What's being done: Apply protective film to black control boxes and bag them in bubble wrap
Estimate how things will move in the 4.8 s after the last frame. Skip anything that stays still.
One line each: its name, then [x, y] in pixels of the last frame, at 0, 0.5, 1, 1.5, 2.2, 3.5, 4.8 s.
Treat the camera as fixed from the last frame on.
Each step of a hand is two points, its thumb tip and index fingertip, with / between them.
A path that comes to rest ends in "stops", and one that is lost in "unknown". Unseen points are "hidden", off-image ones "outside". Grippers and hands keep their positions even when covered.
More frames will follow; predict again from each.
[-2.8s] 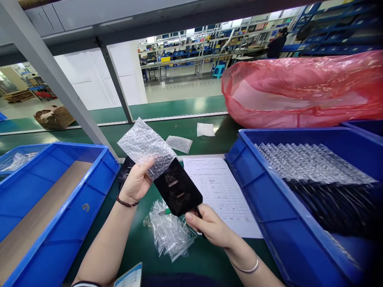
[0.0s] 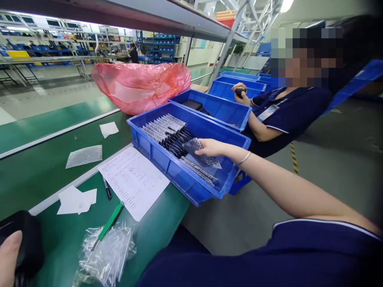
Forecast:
black control box with cables: hidden [17, 236] outside [53, 234] [55, 236] [27, 268] [84, 257]
green utility knife: [109, 222] [109, 222] [109, 222] [109, 222] [109, 222] [99, 197] [107, 201]

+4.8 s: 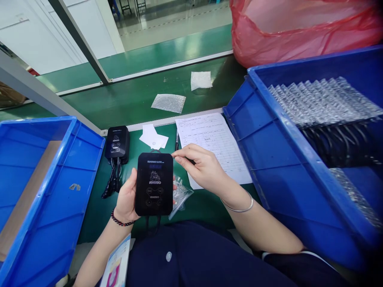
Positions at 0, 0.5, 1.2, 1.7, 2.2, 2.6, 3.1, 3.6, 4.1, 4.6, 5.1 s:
right hand: [179, 157]/[172, 157] [179, 157]/[171, 156] [179, 158]/[171, 157] [180, 157]/[172, 156] [181, 157]/[173, 156] [181, 157]/[173, 157] [181, 157]/[173, 156] [181, 156]/[173, 156] [181, 157]/[173, 155] [180, 156]/[173, 155] [169, 166]/[177, 158]

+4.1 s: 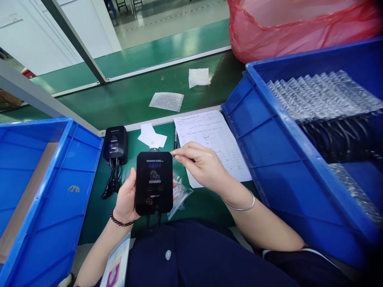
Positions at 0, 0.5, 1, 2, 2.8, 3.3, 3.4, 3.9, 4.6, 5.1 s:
black control box with cables: [154, 183] [156, 183] [154, 180] [99, 171] [190, 120] [234, 113] [228, 117] [199, 123] [158, 157] [158, 164]
bubble wrap bag: [166, 101] [166, 101] [166, 101] [166, 101] [166, 101] [172, 96] [173, 88] [169, 168] [93, 138] [103, 133]
green utility knife: [189, 159] [188, 160] [183, 158] [211, 174] [175, 174] stops
left hand: [137, 166]/[164, 165] [136, 168]/[163, 166] [135, 166]/[159, 165] [75, 171]/[107, 155] [163, 96]/[168, 102] [170, 91]/[168, 91] [165, 92]/[163, 94] [143, 171]/[156, 167] [86, 148]/[89, 143] [100, 147]/[115, 137]
right hand: [179, 156]/[171, 155] [178, 156]/[171, 155] [166, 166]/[175, 158] [192, 178]/[192, 184] [186, 148]/[181, 154] [213, 136]/[203, 139] [208, 135]/[200, 139] [179, 153]/[186, 149] [173, 189]/[179, 198] [176, 190]/[174, 197]

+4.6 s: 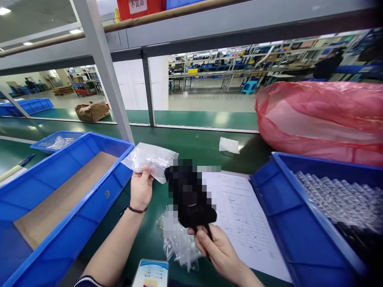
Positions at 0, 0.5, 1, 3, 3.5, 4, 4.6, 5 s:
black control box with cables: [190, 195] [188, 202] [191, 197] outside hidden hidden hidden hidden
bubble wrap bag: [150, 161] [162, 161] [181, 171] outside hidden hidden hidden hidden
black control box with cables: [151, 169] [151, 169] [151, 169] hidden [145, 163] [154, 171] [168, 187] [167, 181]
left hand: [149, 166]/[147, 163] [163, 169]/[168, 167] [176, 208]/[187, 196] unknown
right hand: [200, 229]/[200, 245] [201, 231]/[194, 242] [207, 234]/[195, 243] outside unknown

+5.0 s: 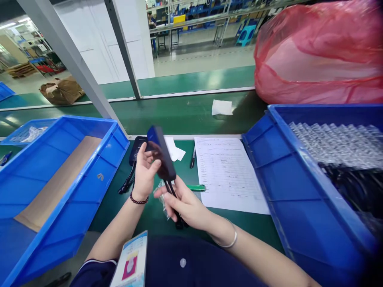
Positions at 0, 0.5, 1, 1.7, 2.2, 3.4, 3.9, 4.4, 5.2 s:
black control box with cables: [161, 154] [141, 160] [162, 178] [168, 183] [168, 183] [169, 182] [171, 183] [173, 185] [165, 178]
green utility knife: [194, 188] [187, 181] [193, 159] [203, 170] [203, 170] [201, 168] [197, 168] [195, 162] [183, 157]
left hand: [154, 157]/[150, 144] [121, 154]/[146, 142] [149, 159]/[175, 168] [155, 164]/[181, 171] [155, 164]/[181, 171] [156, 165]/[180, 170] [158, 171]/[178, 176] [164, 180]/[177, 176] [151, 170]/[169, 168]
right hand: [163, 196]/[160, 174] [183, 185]/[181, 183] [195, 163]/[187, 158] [194, 166]/[186, 165] [194, 167]/[186, 165] [188, 170]/[191, 164] [188, 165]/[185, 162] [188, 162]/[189, 166] [172, 156]/[172, 158]

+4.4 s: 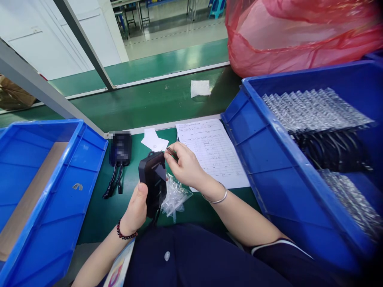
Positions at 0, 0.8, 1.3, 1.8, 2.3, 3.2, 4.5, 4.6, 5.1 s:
black control box with cables: [153, 183] [144, 178] [138, 172] [107, 166] [67, 179] [93, 168] [173, 106] [180, 100] [164, 126]
bubble wrap bag: [200, 88] [200, 88] [200, 88] [200, 88] [200, 88] hidden hidden [138, 131] [100, 134]
green utility knife: [173, 155] [156, 152] [147, 167] [177, 193] [169, 185] [155, 186] stops
clear protective film: hidden [145, 172] [135, 163] [160, 204] [155, 196] hidden hidden hidden hidden
left hand: [141, 181]/[159, 171] [126, 172]/[149, 164] [121, 166]/[142, 161] [78, 168]/[110, 152] [29, 183]/[73, 152] [56, 170]/[95, 148] [74, 163]/[93, 144] [90, 163]/[102, 147] [99, 137]/[94, 136]
right hand: [167, 154]/[168, 158] [149, 151]/[150, 153] [150, 164]/[148, 167] [180, 184]/[180, 189] [154, 186]/[150, 187] unknown

